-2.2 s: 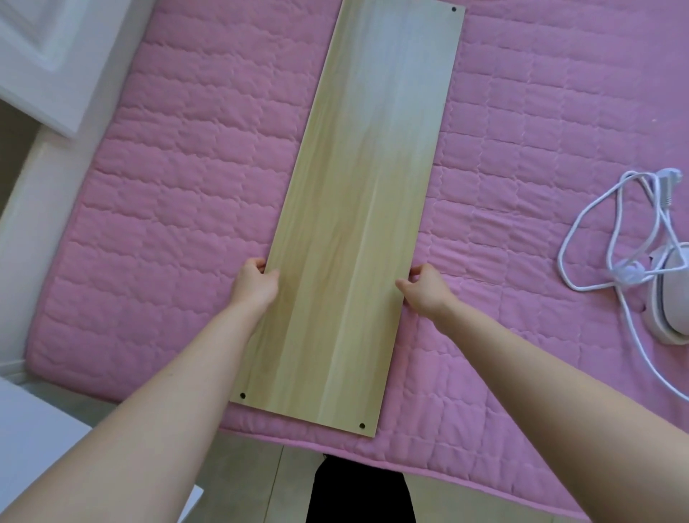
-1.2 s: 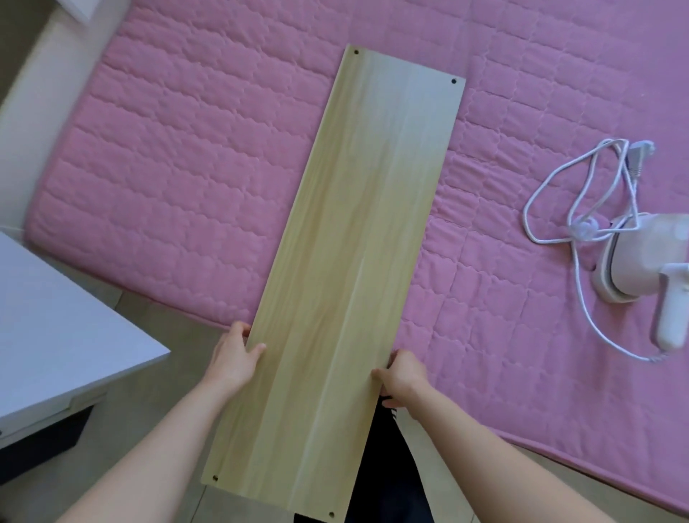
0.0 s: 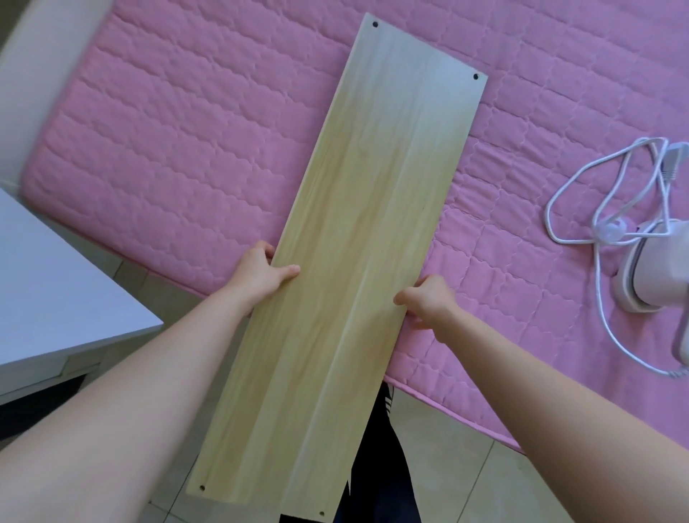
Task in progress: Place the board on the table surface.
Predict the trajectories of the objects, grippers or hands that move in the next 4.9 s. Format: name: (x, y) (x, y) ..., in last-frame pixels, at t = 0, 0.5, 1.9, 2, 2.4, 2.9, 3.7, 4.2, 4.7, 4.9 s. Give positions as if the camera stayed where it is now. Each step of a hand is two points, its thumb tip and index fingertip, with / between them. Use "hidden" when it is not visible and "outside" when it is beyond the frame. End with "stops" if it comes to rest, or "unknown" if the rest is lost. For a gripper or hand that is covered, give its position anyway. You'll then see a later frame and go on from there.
long wooden board: (347, 264) (336, 292) (314, 400) (293, 442) outside hidden hidden hidden hidden hidden
left hand: (299, 266)/(278, 257) (303, 295)/(280, 272) (285, 438)/(274, 425) (257, 484)/(243, 472) outside unknown
right hand: (400, 301)/(406, 300) (399, 326)/(394, 299) (395, 329)/(347, 339) (364, 377)/(324, 382) outside unknown

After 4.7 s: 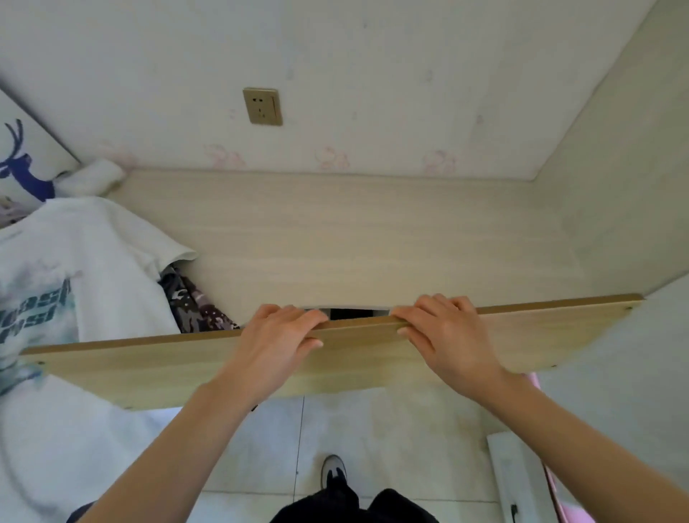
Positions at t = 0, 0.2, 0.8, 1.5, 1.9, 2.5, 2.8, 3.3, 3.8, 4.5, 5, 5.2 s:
long wooden board: (342, 356) (331, 322) (354, 215) (375, 190) (355, 194) (349, 221) (352, 230) (357, 226) (354, 226) (331, 225) (325, 223) (324, 221)
left hand: (319, 343)/(321, 323) (325, 307)/(327, 290) (348, 203)/(352, 192) (352, 181)/(355, 175) (335, 175)/(338, 166) (314, 210)/(315, 182) (310, 227)/(305, 206) (321, 222)/(313, 203) (318, 219)/(310, 207) (293, 221)/(287, 204) (285, 222)/(279, 209) (283, 220)/(278, 207)
right hand: (403, 324)/(395, 315) (401, 289)/(393, 283) (411, 199)/(403, 197) (404, 174)/(397, 171) (382, 170)/(381, 168) (370, 205)/(381, 192) (373, 214)/(384, 203) (380, 212)/(390, 200) (375, 220)/(379, 220) (344, 230)/(349, 212) (365, 225)/(377, 214) (362, 223)/(375, 209)

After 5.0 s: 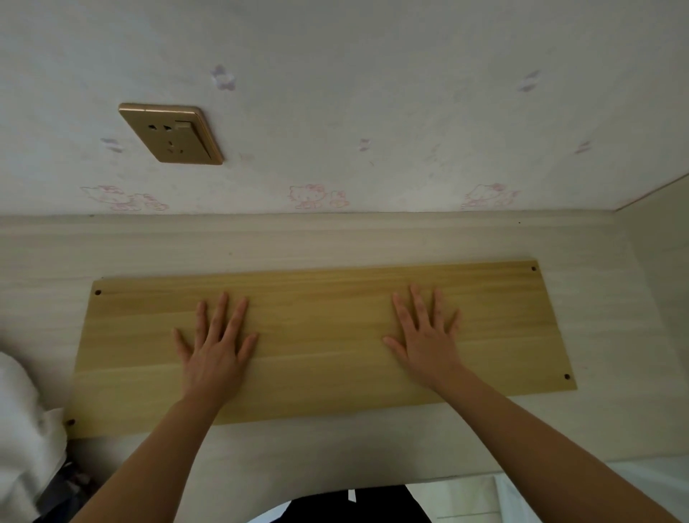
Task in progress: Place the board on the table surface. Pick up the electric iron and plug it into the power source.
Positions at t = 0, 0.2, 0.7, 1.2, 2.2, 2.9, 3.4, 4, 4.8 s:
left hand: (253, 333)/(240, 299) (250, 328)/(237, 294) (252, 324)/(240, 293) (332, 366)/(329, 338) outside outside outside outside outside
right hand: (384, 332)/(398, 294) (380, 327)/(395, 287) (377, 324)/(393, 286) (415, 387)/(428, 355) outside outside outside outside outside

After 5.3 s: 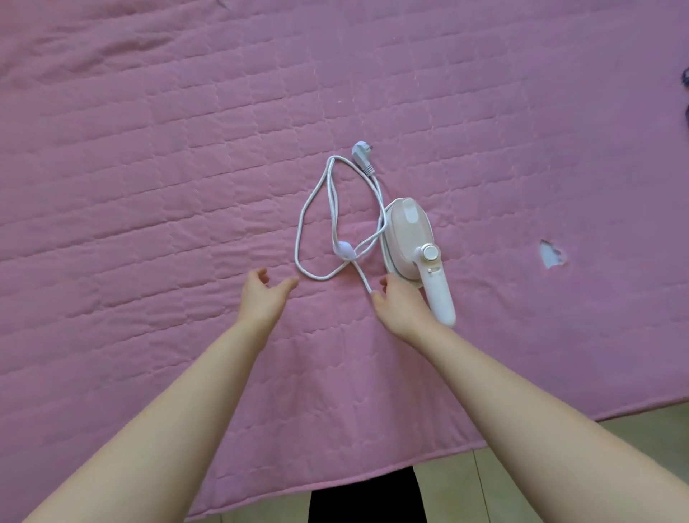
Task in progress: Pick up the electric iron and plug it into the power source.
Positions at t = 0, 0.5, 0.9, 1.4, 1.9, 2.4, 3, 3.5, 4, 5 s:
small white electric iron: (420, 248) (420, 248) (420, 248) (420, 248) (420, 248) (420, 248) (418, 247) (413, 245) (428, 254) (467, 329)
white oval iron base: (398, 257) (398, 257) (398, 257) (398, 257) (398, 257) (398, 257) (398, 257) (398, 257) (391, 255) (322, 335)
white power cord with plug: (339, 219) (345, 219) (351, 218) (338, 236) (337, 264) (337, 271) (349, 266) (363, 269) (363, 277) (250, 380)
left hand: (296, 277)/(266, 268) (339, 211)/(312, 226) (371, 219)/(333, 214) (328, 211)/(331, 232) (352, 238)/(353, 246) (340, 255)/(343, 256) (359, 245)/(357, 246) (384, 260)/(382, 252) (388, 261)/(380, 259) (292, 363)/(256, 386)
right hand: (377, 290)/(382, 286) (366, 233)/(360, 255) (362, 232)/(362, 251) (363, 243)/(366, 234) (372, 316)/(347, 283) (379, 325)/(372, 317) (433, 287)/(450, 268) (409, 265)/(418, 285) (436, 295)/(442, 302) (493, 445)/(513, 468)

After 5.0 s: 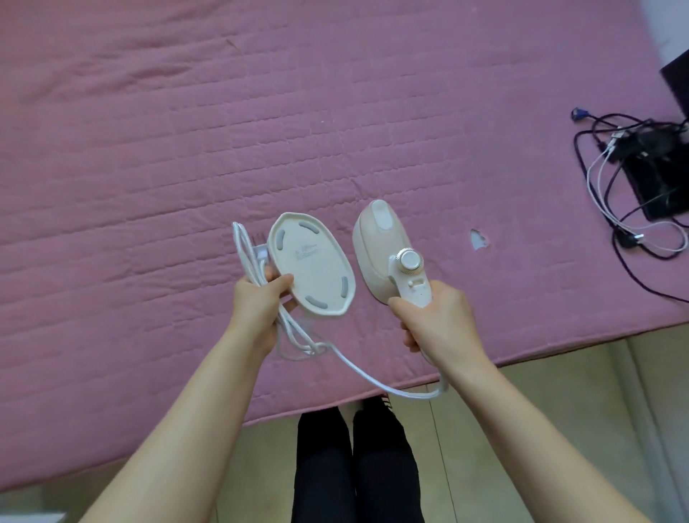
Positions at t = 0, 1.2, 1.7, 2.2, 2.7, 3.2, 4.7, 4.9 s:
small white electric iron: (394, 257) outside outside hidden hidden hidden hidden hidden
white oval iron base: (311, 264) outside hidden hidden hidden hidden hidden hidden
white power cord with plug: (267, 291) outside outside hidden hidden hidden hidden hidden
left hand: (293, 280)/(274, 283) outside outside unknown
right hand: (400, 306)/(409, 313) outside outside unknown

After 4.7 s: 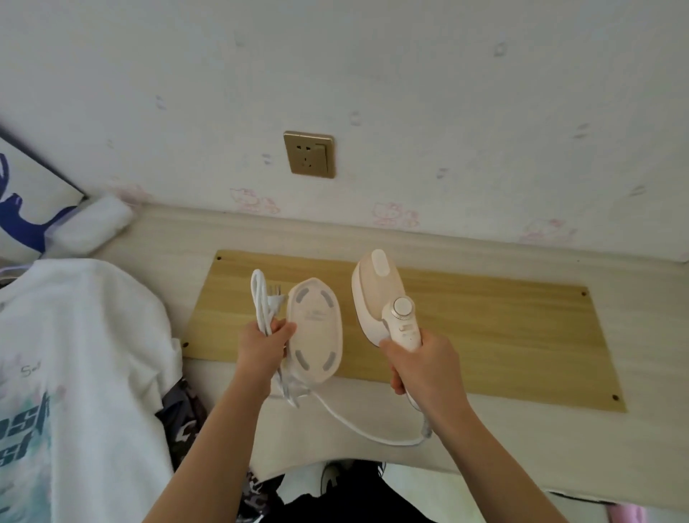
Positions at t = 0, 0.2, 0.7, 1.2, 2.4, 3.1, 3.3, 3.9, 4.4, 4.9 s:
small white electric iron: (388, 303) (399, 290) (405, 285) (402, 293) (374, 303) (375, 306) (376, 308) (366, 315) stops
white oval iron base: (314, 330) (333, 317) (362, 301) (368, 301) (357, 306) (352, 319) stops
white power cord with plug: (271, 334) (291, 326) (321, 317) (327, 315) (330, 316) (326, 316) (312, 314) (274, 308) (264, 322) (262, 315)
left hand: (291, 327)/(285, 336) (309, 321)/(303, 328) (341, 310)/(333, 316) (348, 308)/(339, 306) (353, 313)/(346, 303) (346, 307)/(340, 305) (331, 292)/(325, 307) (288, 277)/(299, 300) (278, 288)/(287, 298) (239, 283)/(244, 282)
right hand: (388, 346)/(392, 354) (398, 332)/(404, 337) (404, 322)/(411, 327) (397, 328)/(406, 335) (360, 333)/(370, 342) (361, 336)/(372, 341) (360, 339)/(373, 344) (319, 275)/(322, 279) (315, 257)/(319, 260) (357, 244)/(361, 250)

